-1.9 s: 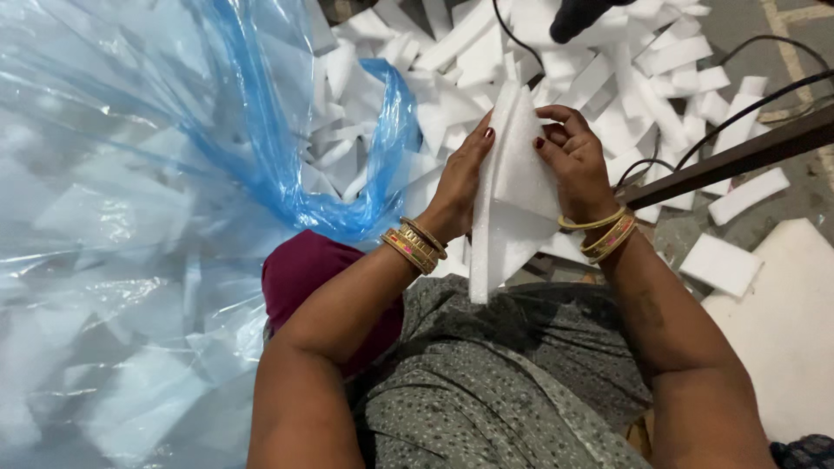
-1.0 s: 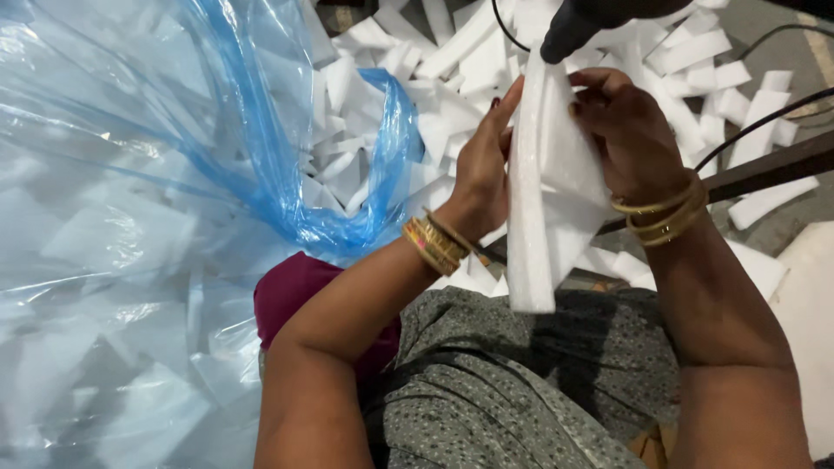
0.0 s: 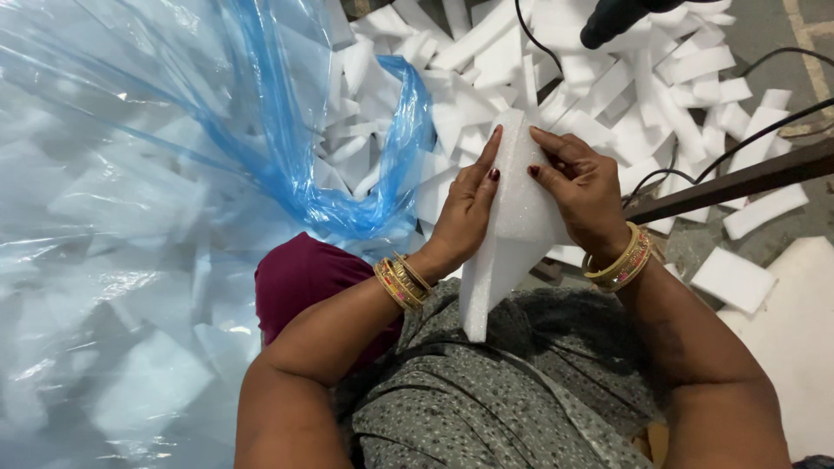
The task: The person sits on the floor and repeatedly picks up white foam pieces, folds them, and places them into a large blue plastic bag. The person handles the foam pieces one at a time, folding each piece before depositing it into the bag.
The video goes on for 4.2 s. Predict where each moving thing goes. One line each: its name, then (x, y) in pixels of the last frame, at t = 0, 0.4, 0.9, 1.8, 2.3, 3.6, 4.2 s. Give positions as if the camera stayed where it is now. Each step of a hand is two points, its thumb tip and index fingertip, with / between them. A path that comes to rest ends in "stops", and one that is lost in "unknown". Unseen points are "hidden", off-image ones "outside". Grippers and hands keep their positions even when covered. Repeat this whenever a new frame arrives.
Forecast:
white foam corner piece: (513, 221) (504, 221) (485, 237) (519, 212) (519, 192) (520, 221) (506, 196)
left hand: (497, 177)/(502, 130) (488, 169)/(487, 127) (521, 193)/(542, 187) (506, 209)/(504, 149) (505, 181)/(509, 128) (517, 205)/(522, 147) (471, 159)/(479, 127)
right hand: (530, 170)/(528, 132) (569, 157)/(547, 138) (578, 198)/(548, 126) (543, 155)/(528, 143) (535, 148)/(530, 128) (550, 157)/(532, 124) (495, 208)/(514, 158)

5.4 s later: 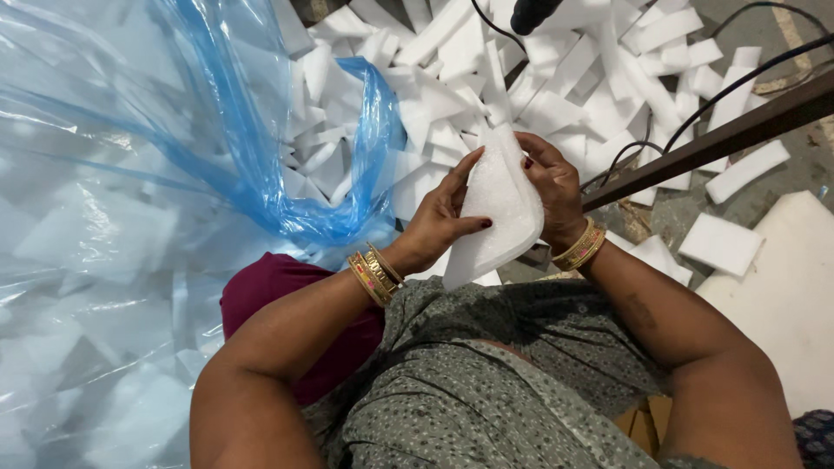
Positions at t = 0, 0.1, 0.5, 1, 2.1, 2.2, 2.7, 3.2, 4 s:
white foam corner piece: (499, 208) (501, 208) (509, 146) (489, 76) (497, 215) (497, 214) (500, 227) (469, 201) (404, 99)
left hand: (489, 229)/(482, 148) (489, 227)/(482, 147) (494, 162)/(488, 85) (478, 93)/(461, 2) (492, 233)/(491, 146) (491, 233)/(491, 147) (495, 246)/(502, 164) (463, 193)/(477, 135) (385, 125)/(388, 102)
right hand: (525, 162)/(511, 138) (528, 161)/(511, 138) (544, 95)/(520, 80) (505, 19)/outside (538, 175)/(515, 127) (539, 181)/(512, 124) (545, 178)/(514, 112) (568, 116)/(529, 110) (470, 187)/(463, 178)

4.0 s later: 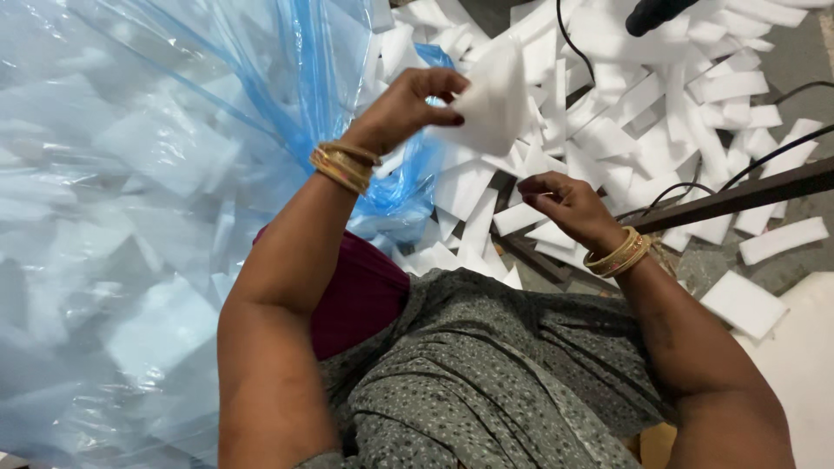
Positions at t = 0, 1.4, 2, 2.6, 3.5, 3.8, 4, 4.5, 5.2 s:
white foam corner piece: (493, 99) (471, 207) hidden hidden hidden hidden hidden hidden hidden
white foam strip: (520, 216) (520, 216) (520, 216) (520, 216) (525, 211) (459, 154) (418, 104) (466, 119) (509, 194)
white foam triangle: hidden hidden (550, 172) (573, 166) (539, 155) (523, 143) (500, 107) (503, 128) (549, 186)
left hand: (467, 120)/(476, 98) (456, 181)/(470, 161) (330, 20)/(326, 12) (490, 202)/(478, 196) (519, 234)/(503, 226) (454, 164)/(431, 141) (414, 93)/(388, 80) (460, 96)/(474, 87) (501, 176)/(509, 125)
right hand: (526, 201)/(519, 190) (551, 175)/(558, 170) (543, 216)/(555, 199) (544, 179)/(558, 170) (551, 165)/(554, 162) (554, 151)/(552, 142) (534, 131)/(532, 115) (530, 146)/(528, 116) (580, 207)/(577, 166)

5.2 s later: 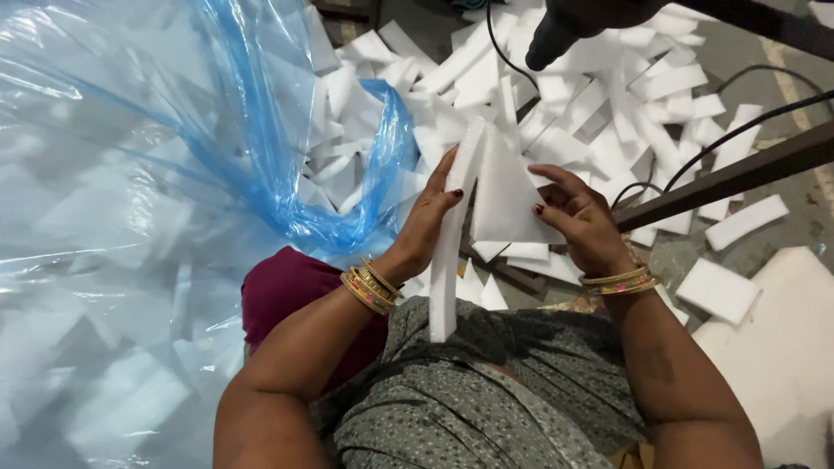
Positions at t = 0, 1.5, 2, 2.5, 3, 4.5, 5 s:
white foam strip: (453, 228) (480, 202) (519, 130) (501, 215) (474, 236) (392, 178) (368, 165)
white foam triangle: (506, 198) (519, 170) (559, 107) (542, 181) (518, 208) (442, 184) (417, 192)
left hand: (458, 196)/(459, 145) (470, 150)/(478, 122) (505, 60)/(532, 52) (492, 163)/(494, 121) (482, 198)/(480, 153) (389, 128)/(344, 87) (379, 126)/(338, 89)
right hand: (538, 214)/(529, 175) (538, 180)/(532, 140) (571, 97)/(562, 61) (563, 188)/(553, 147) (531, 205)/(524, 160) (454, 255)/(454, 239) (483, 185)/(484, 176)

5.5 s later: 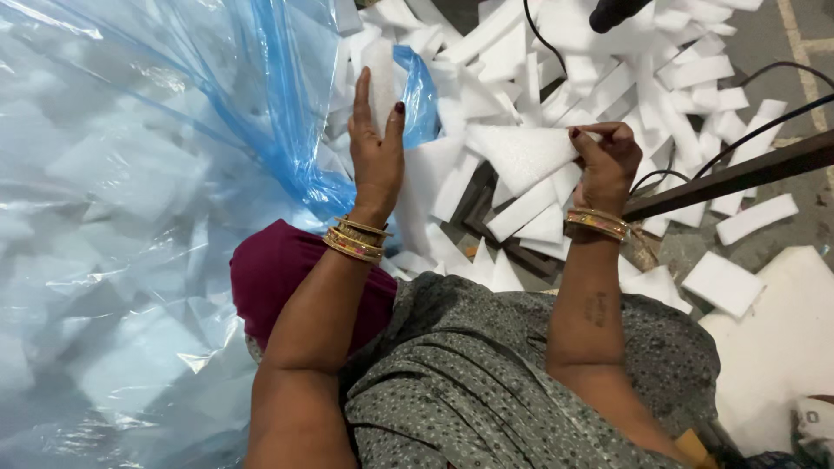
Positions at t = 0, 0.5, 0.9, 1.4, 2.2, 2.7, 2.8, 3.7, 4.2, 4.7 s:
white foam strip: (388, 130) (445, 179) (449, 180) (467, 175) (539, 97) (514, 189) (505, 198) (470, 210) (510, 231) (507, 185)
white foam triangle: (427, 176) (471, 212) (471, 212) (491, 212) (574, 144) (549, 231) (536, 238) (503, 254) (454, 272) hidden
white foam triangle: (521, 154) (485, 134) (490, 149) (502, 146) (586, 78) (561, 158) (554, 166) (521, 182) (485, 184) hidden
left hand: (404, 108)/(366, 68) (452, 135)/(445, 96) (455, 135)/(450, 97) (466, 123)/(475, 94) (518, 28)/(554, 18) (510, 128)/(521, 92) (506, 145)/(512, 102) (487, 159)/(491, 123) (520, 176)/(546, 181) (481, 188)/(463, 134)
right hand: (573, 129)/(588, 129) (514, 162)/(516, 118) (507, 160)/(511, 116) (518, 158)/(518, 114) (601, 74)/(597, 38) (578, 162)/(576, 112) (570, 171)/(567, 123) (582, 144)/(568, 114) (587, 181)/(564, 119) (585, 130)/(594, 112)

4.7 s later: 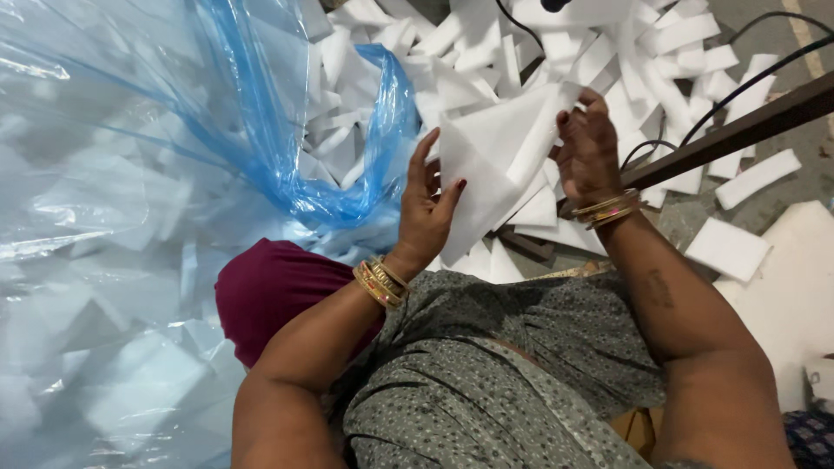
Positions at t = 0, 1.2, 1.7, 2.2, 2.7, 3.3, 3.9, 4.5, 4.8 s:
white foam strip: (489, 176) (501, 133) (509, 126) (502, 209) (473, 171) (466, 140) (463, 158) (494, 179) (504, 164)
left hand: (462, 183)/(436, 131) (492, 114)/(493, 60) (499, 98)/(501, 41) (502, 196)/(502, 134) (469, 185)/(474, 112) (434, 180)/(448, 168) (452, 162)/(425, 93) (495, 193)/(485, 110) (500, 174)/(499, 96)
right hand: (562, 109)/(569, 89) (539, 54)/(515, 57) (552, 51)/(525, 36) (531, 136)/(506, 113) (534, 128)/(524, 73) (522, 134)/(499, 103) (517, 141)/(512, 121) (535, 142)/(514, 117) (558, 121)/(521, 101)

